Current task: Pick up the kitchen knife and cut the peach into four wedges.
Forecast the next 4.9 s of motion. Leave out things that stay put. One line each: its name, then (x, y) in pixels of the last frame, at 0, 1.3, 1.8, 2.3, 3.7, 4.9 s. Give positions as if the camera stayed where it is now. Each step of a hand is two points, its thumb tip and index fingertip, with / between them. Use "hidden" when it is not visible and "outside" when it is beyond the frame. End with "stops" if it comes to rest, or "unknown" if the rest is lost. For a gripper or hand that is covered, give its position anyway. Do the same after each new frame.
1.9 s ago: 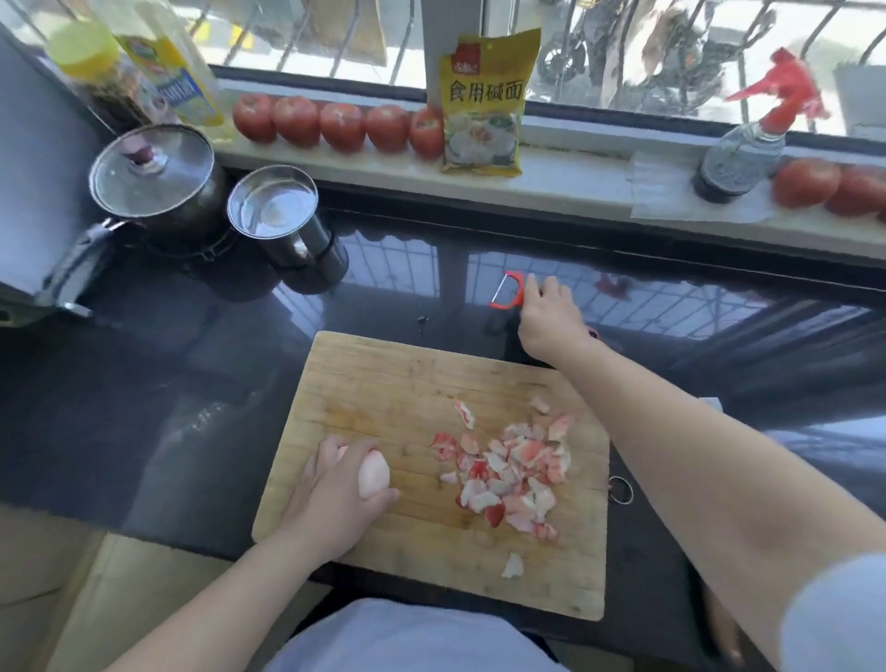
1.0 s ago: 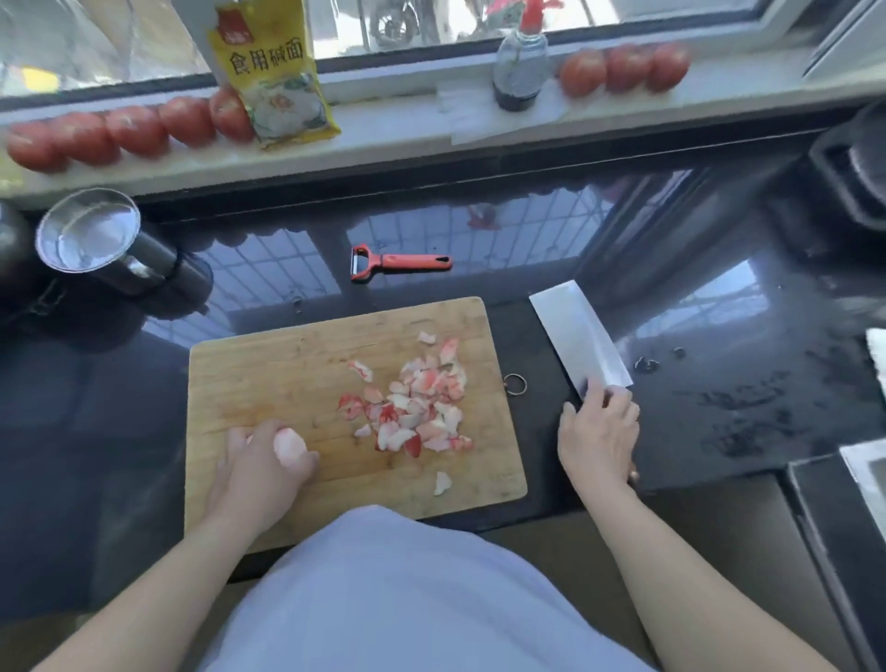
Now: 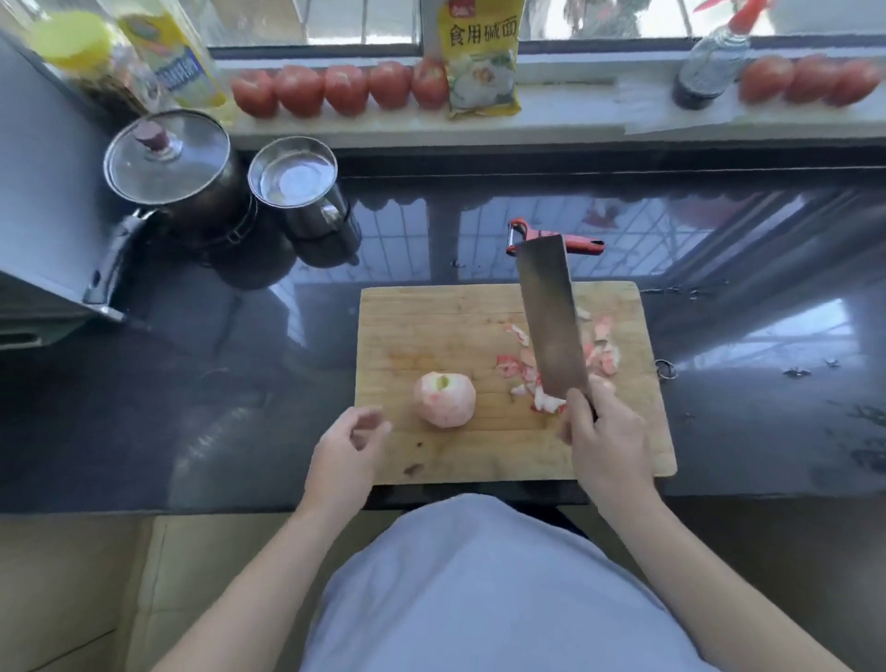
steel cleaver with wooden handle: (555, 326) (449, 412) (447, 415) (442, 410) (411, 342) (398, 316)
peeled peach: (444, 399) (453, 419) (454, 419) (453, 417) (440, 378) (411, 337)
left hand: (384, 420)/(384, 412) (451, 408)/(430, 411) (449, 405)/(435, 415) (446, 403)/(435, 415) (442, 400)/(428, 378) (418, 348)/(402, 332)
right hand: (578, 396)/(565, 414) (502, 484)/(519, 509) (500, 484)/(509, 498) (507, 484)/(501, 487) (469, 406)/(462, 400) (460, 356)/(449, 353)

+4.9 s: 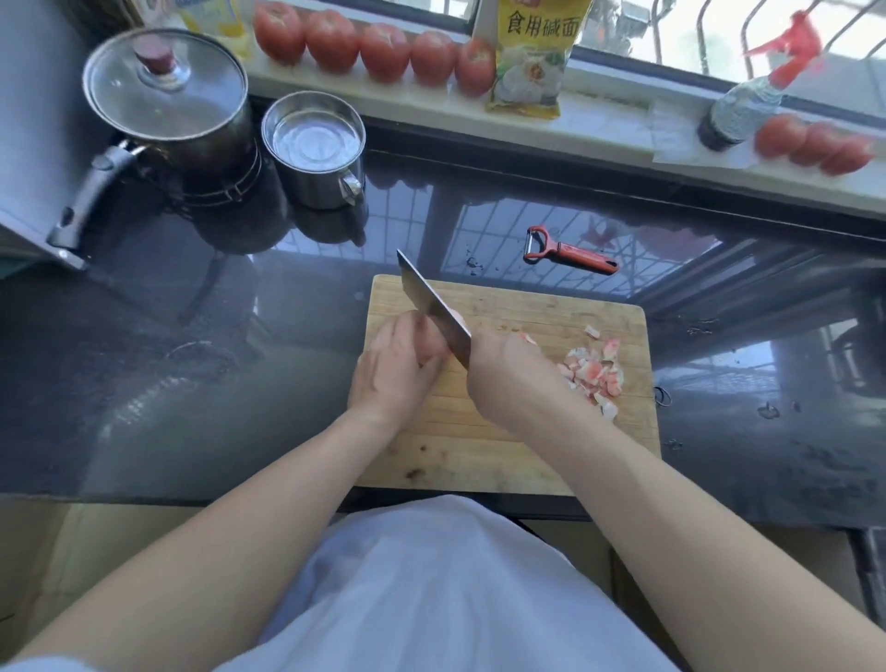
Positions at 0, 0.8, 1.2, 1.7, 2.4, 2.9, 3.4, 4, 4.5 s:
steel cleaver with wooden handle: (440, 314) (450, 347) (462, 362) (440, 305) (465, 356) (448, 344) (421, 303) (427, 291) (435, 329)
peeled peach: (436, 335) (459, 366) (457, 363) (434, 336) (459, 356) (448, 353) (429, 343) (425, 337) (445, 376)
left hand: (442, 348)/(425, 328) (462, 379)/(447, 366) (448, 368)/(442, 355) (445, 363)/(426, 317) (452, 392)/(448, 364) (451, 381)/(428, 348) (436, 367)/(421, 336) (430, 344)/(419, 316) (452, 386)/(442, 380)
right hand: (498, 366)/(483, 359) (501, 398)/(488, 378) (510, 422)/(509, 426) (504, 357)/(489, 350) (522, 405)/(520, 404) (512, 397)/(501, 394) (475, 314)/(484, 332) (474, 337)/(473, 334) (490, 358)/(486, 366)

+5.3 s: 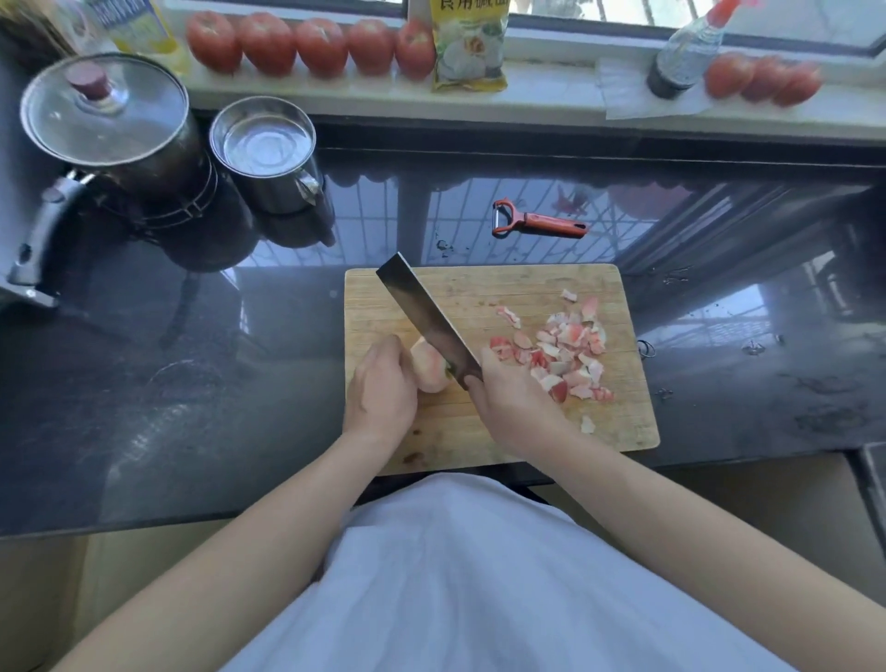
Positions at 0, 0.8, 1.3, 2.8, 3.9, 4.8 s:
steel cleaver with wooden handle: (433, 324) (487, 316) (459, 331) (462, 333) (446, 341) (419, 320)
peeled peach: (429, 364) (415, 335) (418, 340) (430, 339) (433, 335) (428, 332)
left hand: (396, 353)/(403, 372) (396, 323)/(393, 336) (400, 336)/(387, 331) (419, 325)/(412, 312) (415, 315)/(409, 313) (407, 317)/(421, 339)
right hand: (468, 375)/(476, 378) (518, 371)/(520, 382) (500, 383)/(509, 399) (499, 383)/(516, 403) (510, 410)/(507, 406) (494, 390)/(470, 378)

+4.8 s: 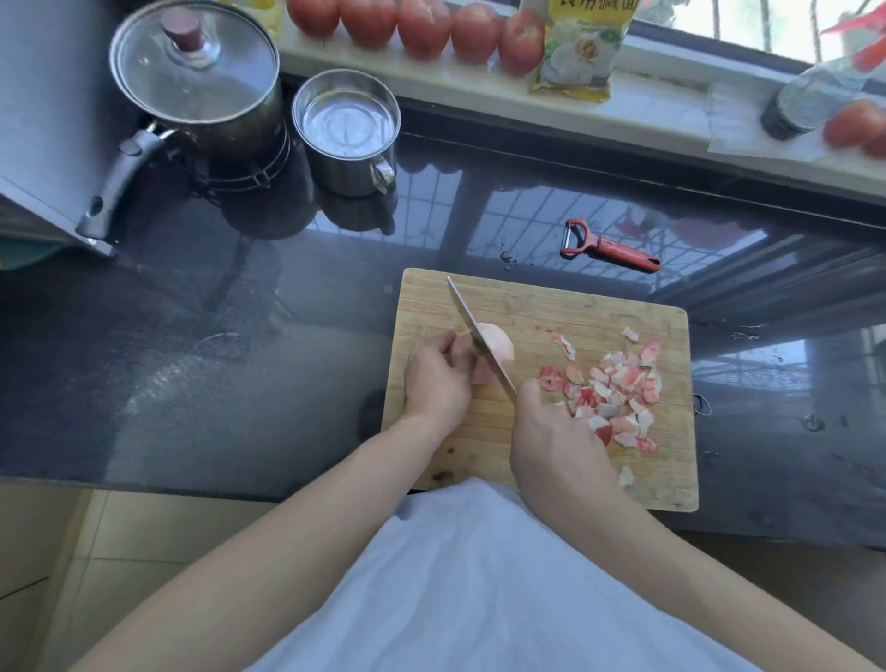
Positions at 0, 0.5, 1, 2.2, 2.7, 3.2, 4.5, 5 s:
steel cleaver with wooden handle: (483, 345) (490, 352) (597, 329) (593, 332) (593, 330) (574, 321) (603, 327) (586, 324)
peeled peach: (485, 353) (484, 353) (516, 386) (515, 382) (516, 382) (513, 382) (530, 389) (525, 389)
left hand: (466, 335)/(476, 359) (466, 333)/(469, 342) (508, 378)/(505, 346) (517, 376)/(505, 355) (519, 376)/(506, 364) (519, 378)/(507, 363) (526, 370)/(529, 349) (525, 371)/(526, 353)
right hand: (551, 435)/(529, 418) (544, 428)/(528, 414) (596, 384)/(587, 390) (579, 383)/(571, 392) (572, 381)/(580, 388) (565, 376)/(560, 379) (597, 381)/(585, 388) (570, 374)/(576, 371)

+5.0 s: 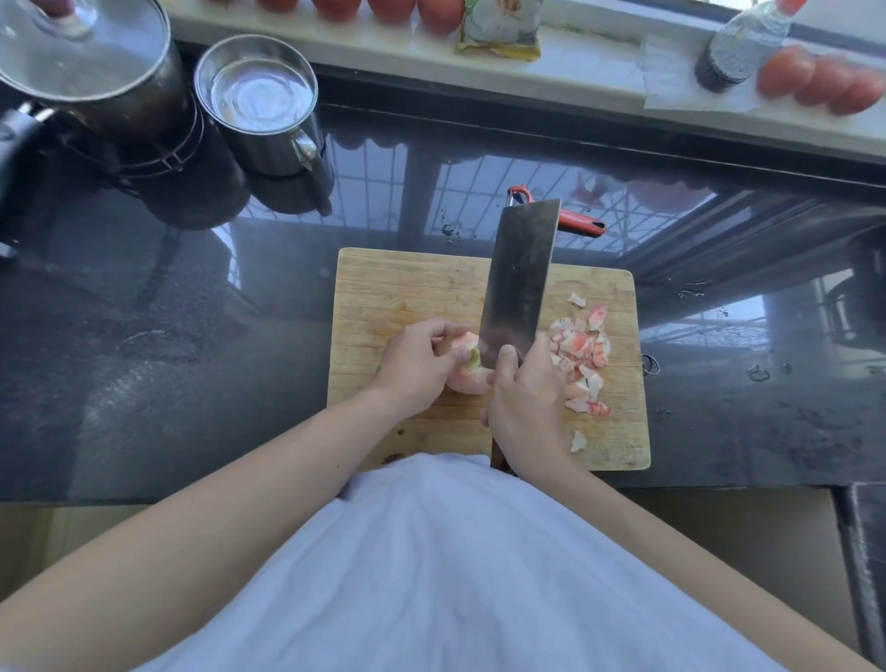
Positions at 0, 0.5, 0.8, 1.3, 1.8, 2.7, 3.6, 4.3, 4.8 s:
steel cleaver with wooden handle: (518, 291) (519, 288) (526, 294) (513, 286) (503, 288) (508, 290) (572, 323) (701, 358) (690, 377)
peeled peach: (468, 363) (467, 360) (469, 361) (464, 364) (470, 365) (475, 367) (479, 370) (484, 362) (500, 382)
left hand: (466, 345)/(467, 326) (465, 343)/(463, 325) (465, 344)/(462, 328) (470, 393)/(462, 339) (481, 390)/(454, 362) (491, 380)/(457, 360) (488, 385)/(454, 357) (561, 355)/(587, 348) (486, 400)/(540, 383)
right hand: (503, 343)/(514, 340) (503, 344)/(499, 346) (518, 346)/(510, 346) (507, 342)/(517, 333) (502, 356)/(503, 367) (515, 354)/(511, 372) (553, 367)/(545, 358) (681, 400)/(672, 389) (683, 420)/(671, 406)

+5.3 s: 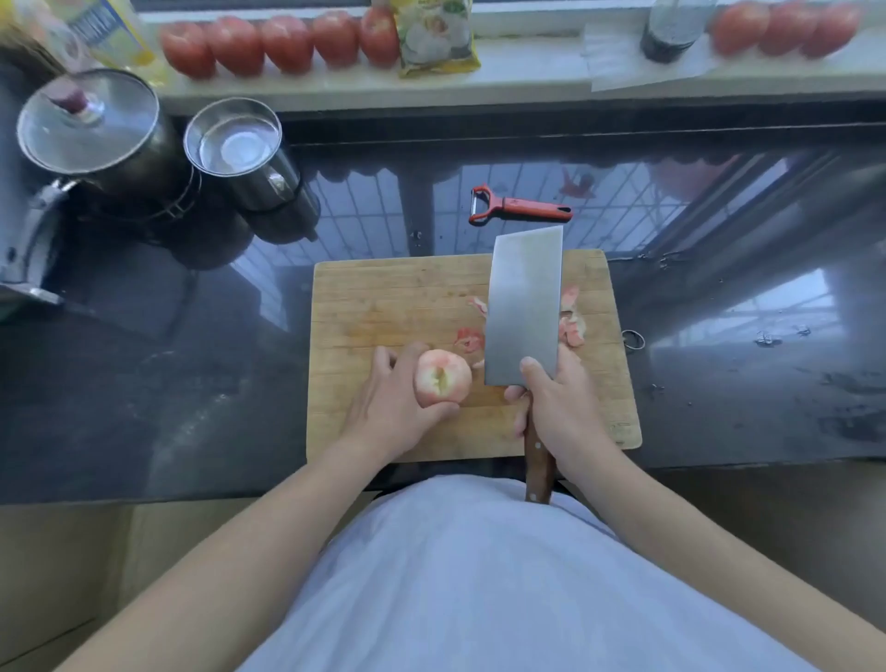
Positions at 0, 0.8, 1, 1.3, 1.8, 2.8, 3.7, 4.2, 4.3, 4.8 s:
steel cleaver with wooden handle: (525, 313) (478, 305) (476, 305) (481, 309) (477, 312) (471, 315) (460, 313) (466, 308) (470, 309) (541, 280)
left hand: (459, 406)/(429, 351) (453, 390)/(421, 355) (466, 392)/(420, 347) (463, 393)/(427, 356) (470, 393)/(420, 354) (461, 404)/(426, 360) (446, 405)/(425, 348) (452, 402)/(427, 353) (451, 402)/(426, 352) (431, 373)/(416, 373)
right hand: (533, 361)/(519, 355) (480, 361)/(470, 355) (483, 364)/(465, 349) (482, 368)/(474, 368) (479, 366)/(469, 356) (480, 368)/(470, 364) (472, 357)/(463, 354) (471, 358)/(463, 352) (476, 354)/(467, 348) (536, 325)/(526, 313)

